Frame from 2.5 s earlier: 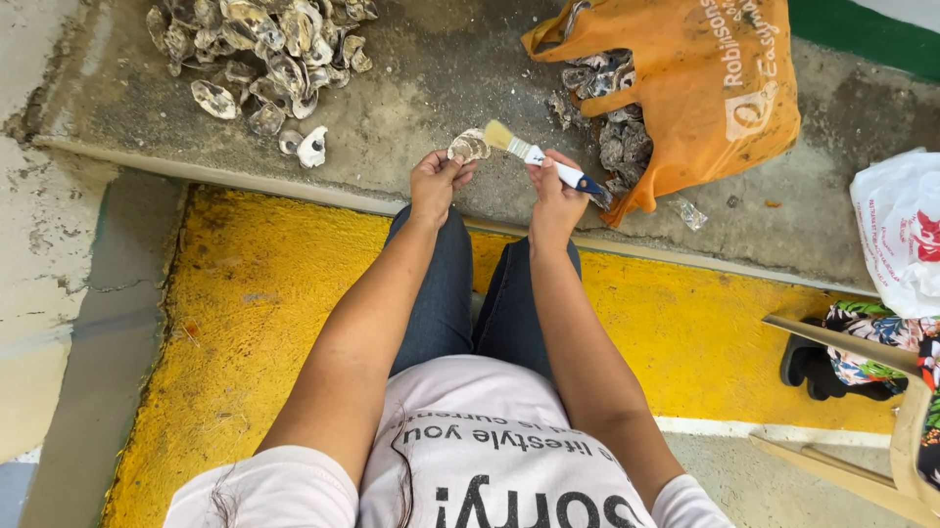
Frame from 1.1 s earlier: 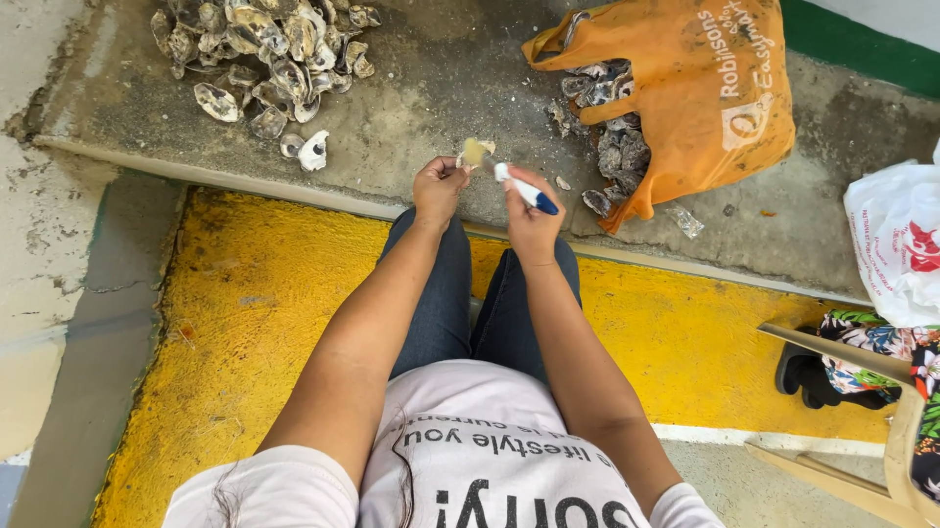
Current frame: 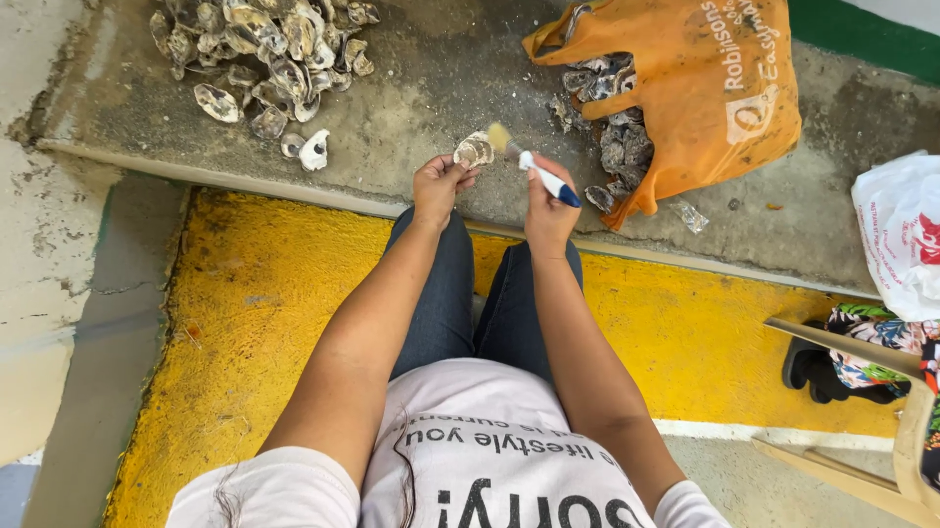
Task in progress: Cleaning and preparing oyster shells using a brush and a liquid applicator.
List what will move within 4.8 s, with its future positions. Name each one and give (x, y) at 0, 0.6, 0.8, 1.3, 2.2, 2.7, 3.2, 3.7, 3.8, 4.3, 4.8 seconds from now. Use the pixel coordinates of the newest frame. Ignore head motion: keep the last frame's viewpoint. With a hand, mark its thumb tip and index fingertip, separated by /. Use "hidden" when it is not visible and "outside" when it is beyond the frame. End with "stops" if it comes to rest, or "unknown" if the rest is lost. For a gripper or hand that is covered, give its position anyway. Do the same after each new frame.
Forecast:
white and blue paintbrush: (536, 167) (534, 175) (525, 176) (531, 174) (531, 179) (534, 175) (524, 183) (523, 178) (517, 182) (527, 178) (516, 178)
pale oyster shell: (473, 150) (473, 150) (471, 147) (469, 148) (467, 146) (467, 148) (467, 151) (471, 156) (471, 154) (472, 156) (454, 165)
right hand: (530, 173)/(535, 161) (530, 180)/(534, 168) (521, 181)/(524, 168) (529, 179)/(533, 168) (527, 183)/(529, 173) (530, 179)/(534, 168) (522, 187)/(524, 177) (519, 184)/(523, 172) (511, 189)/(513, 176) (522, 183)/(526, 172) (512, 184)/(515, 171)

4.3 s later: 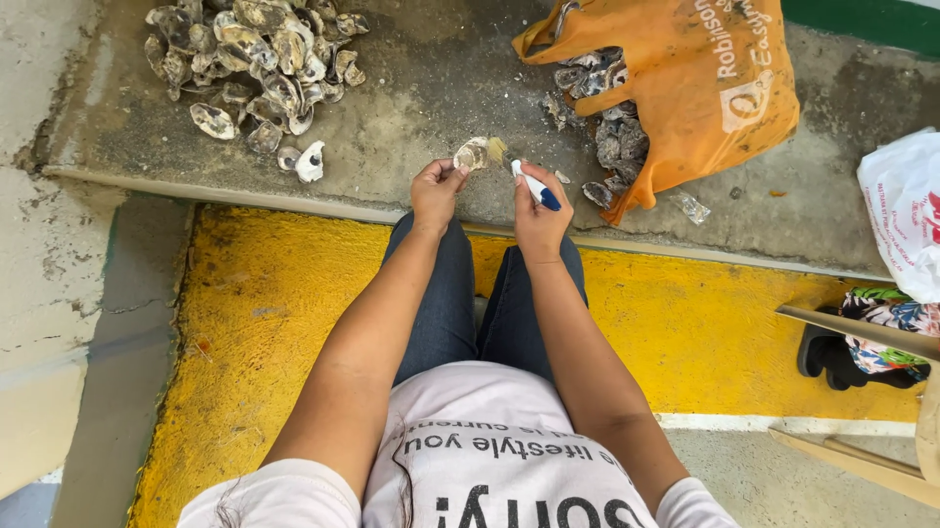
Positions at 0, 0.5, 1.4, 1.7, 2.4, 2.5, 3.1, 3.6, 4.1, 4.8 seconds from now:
white and blue paintbrush: (524, 175) (512, 175) (509, 180) (519, 181) (506, 178) (493, 182) (522, 175) (509, 174) (531, 171) (527, 176)
pale oyster shell: (470, 154) (452, 164) (462, 167) (456, 164) (458, 166) (455, 166) (450, 165) (448, 166) (462, 160) (463, 162)
left hand: (465, 167)/(462, 163) (459, 167)/(460, 157) (459, 175)/(451, 147) (453, 175)/(446, 150) (451, 169)/(447, 156) (451, 169)/(448, 157) (452, 173)/(449, 162) (453, 173)/(451, 162) (457, 168)/(451, 161) (449, 168)/(447, 153)
right hand: (519, 179)/(522, 168) (509, 181)/(511, 167) (506, 183)/(508, 174) (515, 185)/(516, 176) (502, 185)/(502, 173) (490, 191)/(490, 175) (521, 179)/(523, 169) (505, 176)/(507, 168) (534, 170)/(535, 163) (523, 178)/(525, 169)

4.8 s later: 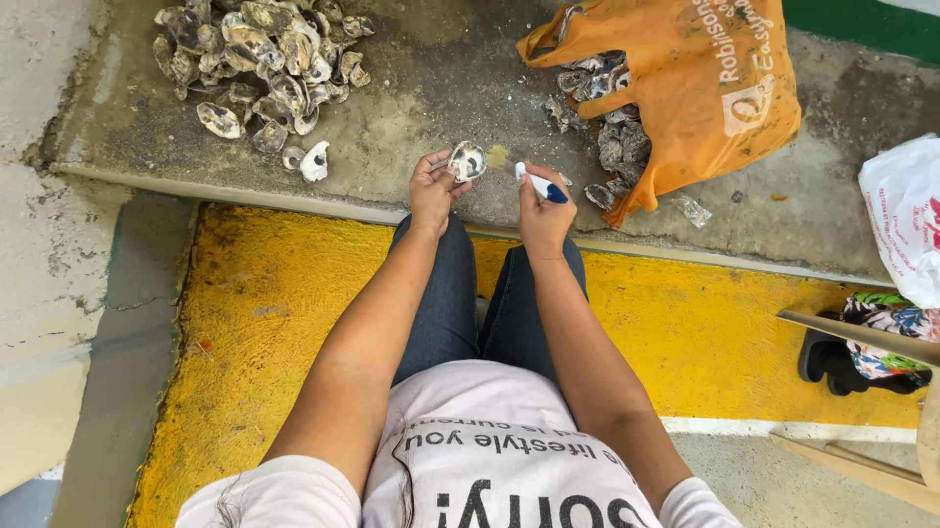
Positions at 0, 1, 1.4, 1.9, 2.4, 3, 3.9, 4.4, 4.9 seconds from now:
white and blue paintbrush: (529, 176) (524, 165) (499, 166) (547, 195) (547, 200) (530, 213) (536, 214) (562, 161) (527, 171)
pale oyster shell: (466, 161) (465, 145) (462, 139) (298, 66) (290, 94) (279, 126) stops
rough gray oyster shell: hidden hidden hidden hidden hidden hidden (523, 123) (488, 156) (489, 158)
left hand: (452, 168)/(449, 153) (451, 153)/(459, 153) (447, 149)/(455, 150) (296, 82)/(294, 77) (283, 82)/(225, 58) (555, 113)/(564, 114) (513, 128)/(516, 119) (471, 165)/(478, 143) (472, 163)/(481, 144)
right hand: (525, 177)/(527, 168) (524, 171)/(528, 159) (496, 170)/(500, 161) (554, 191)/(552, 187) (549, 198)/(550, 194) (531, 211)/(532, 209) (537, 213)/(538, 210) (567, 163)/(572, 152) (523, 178)/(529, 169)

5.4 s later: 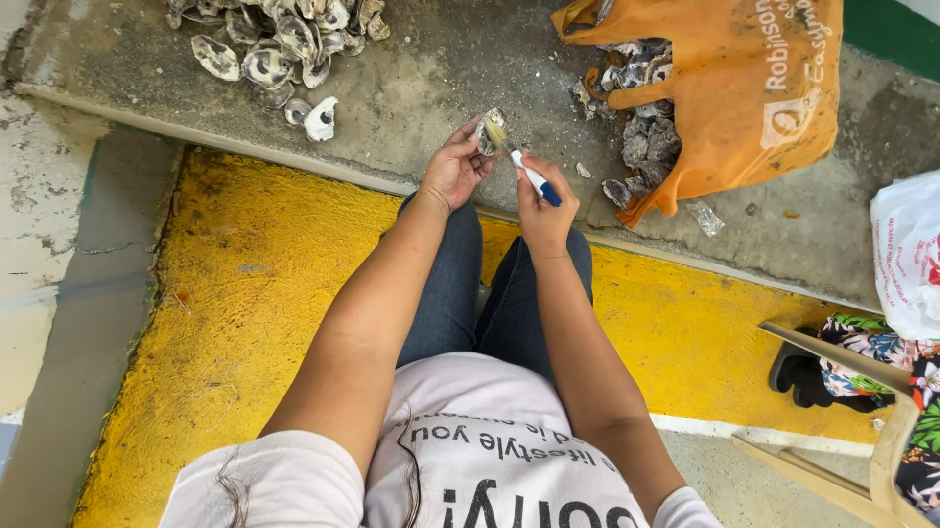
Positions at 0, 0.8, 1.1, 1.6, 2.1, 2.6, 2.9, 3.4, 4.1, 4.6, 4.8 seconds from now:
white and blue paintbrush: (523, 164) (545, 161) (543, 154) (550, 143) (528, 149) (546, 153) (536, 163) (523, 169) (518, 159) (524, 157) (530, 155)
right hand: (520, 171)/(524, 162) (543, 163)/(548, 157) (545, 153)/(549, 148) (549, 144)/(552, 137) (524, 160)/(529, 150) (540, 155)/(544, 147) (533, 160)/(535, 155) (519, 174)/(525, 163) (515, 164)/(521, 153) (520, 161)/(525, 153) (523, 160)/(530, 150)

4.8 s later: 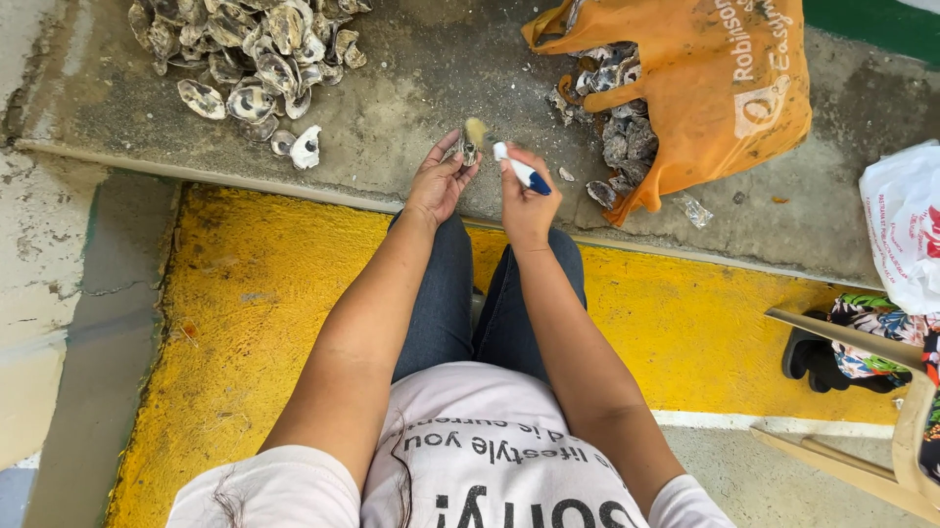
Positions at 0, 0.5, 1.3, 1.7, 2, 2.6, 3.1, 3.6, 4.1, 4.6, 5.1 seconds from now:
white and blue paintbrush: (508, 158) (532, 158) (522, 167) (522, 170) (531, 165) (530, 168) (529, 163) (508, 171) (526, 167) (520, 163) (514, 169)
left hand: (461, 154)/(460, 131) (477, 167)/(461, 130) (458, 163)/(452, 124) (471, 165)/(472, 143) (465, 158)/(465, 138) stops
right hand: (502, 164)/(507, 153) (531, 160)/(534, 152) (521, 167)/(525, 160) (522, 174)/(526, 166) (530, 166)/(535, 158) (536, 167)/(539, 161) (526, 165)/(529, 155) (507, 175)/(510, 168) (525, 166)/(527, 160) (517, 168)/(521, 159) (511, 173)/(512, 165)

